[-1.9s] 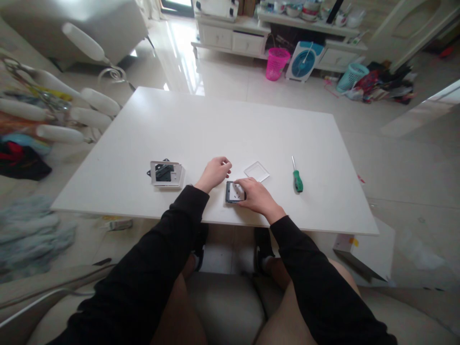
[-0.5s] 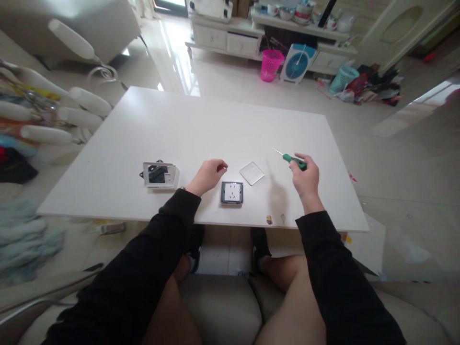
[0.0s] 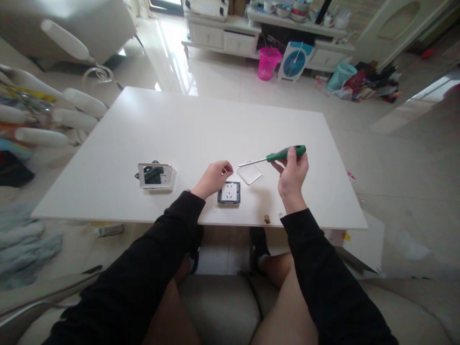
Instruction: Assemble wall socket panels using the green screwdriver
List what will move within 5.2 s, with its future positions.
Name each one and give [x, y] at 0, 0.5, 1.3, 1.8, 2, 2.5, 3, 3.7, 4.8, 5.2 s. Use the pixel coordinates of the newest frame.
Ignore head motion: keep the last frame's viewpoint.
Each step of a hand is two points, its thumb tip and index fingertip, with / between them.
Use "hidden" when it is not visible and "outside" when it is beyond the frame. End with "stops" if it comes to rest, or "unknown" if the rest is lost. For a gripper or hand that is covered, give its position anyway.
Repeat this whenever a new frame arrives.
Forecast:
green-handled screwdriver: [272, 157] [269, 160] [271, 159] [268, 161] [259, 163] [238, 157] [231, 153] [233, 158] stops
small metal screw: hidden [234, 172] [240, 175] [243, 181] [243, 188] [232, 188] [234, 187] hidden hidden hidden
left hand: [230, 173]/[231, 174] [234, 172]/[234, 174] [239, 177]/[240, 177] [239, 175]/[245, 170] [253, 171]/[253, 161] [248, 162]/[242, 156] [240, 156]/[235, 151] [242, 160]/[237, 154] stops
right hand: [292, 146]/[290, 152] [286, 148]/[284, 152] [278, 147]/[285, 145] [271, 148]/[282, 141] [257, 152]/[270, 144] [254, 163]/[253, 157] [233, 208]/[232, 180] [229, 198]/[231, 176] stops

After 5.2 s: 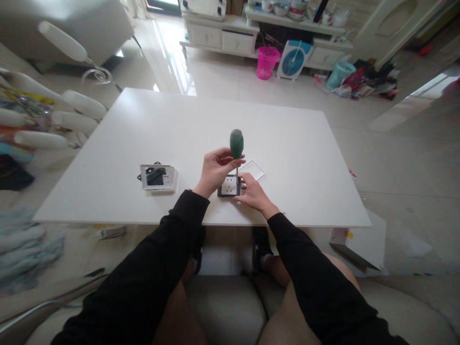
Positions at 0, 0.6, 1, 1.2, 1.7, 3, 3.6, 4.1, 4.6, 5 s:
green-handled screwdriver: [237, 158] [241, 162] [242, 163] [242, 163] [245, 168] [245, 170] [245, 170] [242, 167] stops
left hand: [246, 161]/[241, 155] [249, 167]/[244, 160] [251, 169]/[245, 162] [251, 169]/[246, 163] [251, 174]/[246, 169] [251, 175]/[246, 169] [248, 174]/[250, 170] [245, 173]/[249, 166] [243, 172]/[247, 165] [244, 172]/[248, 157]

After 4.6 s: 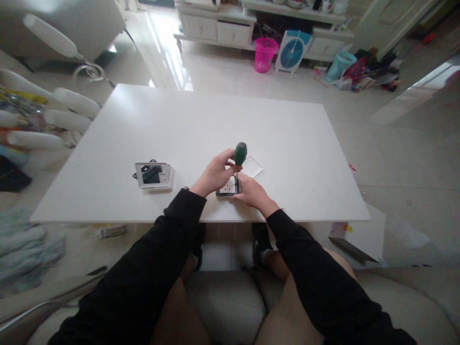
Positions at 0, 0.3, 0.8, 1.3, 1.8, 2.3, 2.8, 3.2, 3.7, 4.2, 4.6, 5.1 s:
left hand: [240, 168]/[244, 161] [240, 168]/[244, 153] [242, 166]/[243, 156] [244, 160]/[244, 162] [231, 147]/[244, 151] [231, 144]/[241, 147] [239, 145]/[243, 156] [244, 148]/[242, 155] [242, 145]/[242, 156] [238, 142]/[245, 158] [235, 138]/[245, 158] [237, 139]/[247, 152]

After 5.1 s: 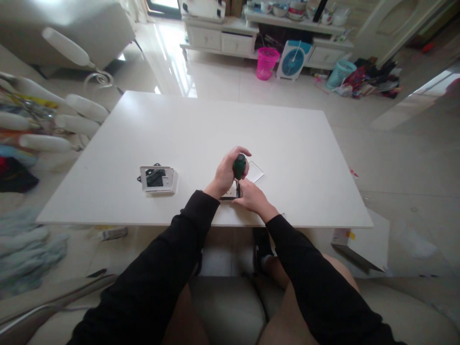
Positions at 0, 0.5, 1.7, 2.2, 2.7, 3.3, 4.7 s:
green-handled screwdriver: [239, 172] [240, 171] [239, 171] [240, 176] [246, 172] [248, 172] [242, 178]
left hand: [239, 145]/[248, 157] [241, 146]/[249, 160] [246, 148]/[245, 166] [251, 156]/[247, 173] [242, 147]/[250, 174] [253, 150]/[250, 170] [257, 159]/[245, 186]

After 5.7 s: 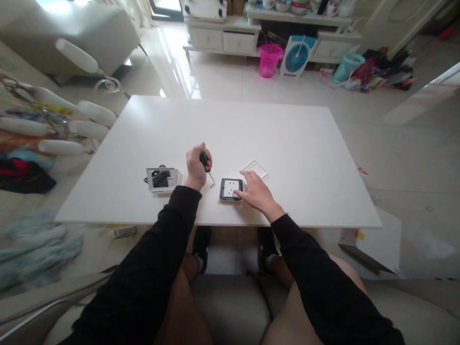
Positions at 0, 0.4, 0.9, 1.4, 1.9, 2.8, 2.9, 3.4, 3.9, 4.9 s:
green-handled screwdriver: [206, 165] [207, 164] [199, 159] [202, 162] stops
small metal screw: [212, 186] [213, 184] [225, 178] [234, 181] [237, 182] [236, 183] [236, 182] [234, 184] [229, 183] [227, 181]
left hand: [202, 135]/[205, 159] [202, 135]/[206, 158] [167, 118]/[188, 151] [170, 120]/[190, 152] [171, 125]/[188, 152] [174, 128]/[189, 152] [174, 128]/[189, 152] [173, 127]/[189, 152] [171, 124]/[188, 152] [189, 128]/[198, 157]
right hand: [235, 191]/[238, 172] [238, 187]/[239, 173] [232, 186]/[231, 177] [231, 185]/[232, 179] [234, 182]/[233, 183] [233, 184]/[231, 185] [233, 184]/[231, 185] [232, 185]/[232, 184] [231, 201]/[234, 179] [238, 195]/[237, 175]

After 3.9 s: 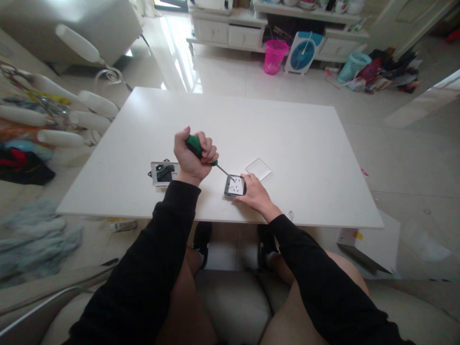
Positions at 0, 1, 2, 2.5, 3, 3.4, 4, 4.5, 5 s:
green-handled screwdriver: [210, 158] [212, 158] [221, 162] [225, 166] [225, 163] [225, 165] [228, 168] stops
left hand: [179, 117]/[196, 147] [197, 122]/[206, 151] [218, 130]/[219, 159] [232, 146]/[231, 168] [232, 143]/[232, 165] [234, 146]/[234, 166] [238, 147]/[236, 168] [241, 149]/[239, 167] [238, 137]/[236, 158]
right hand: [234, 198]/[238, 176] [242, 192]/[242, 172] [241, 192]/[241, 172] [237, 195]/[240, 175] [234, 199]/[237, 178] stops

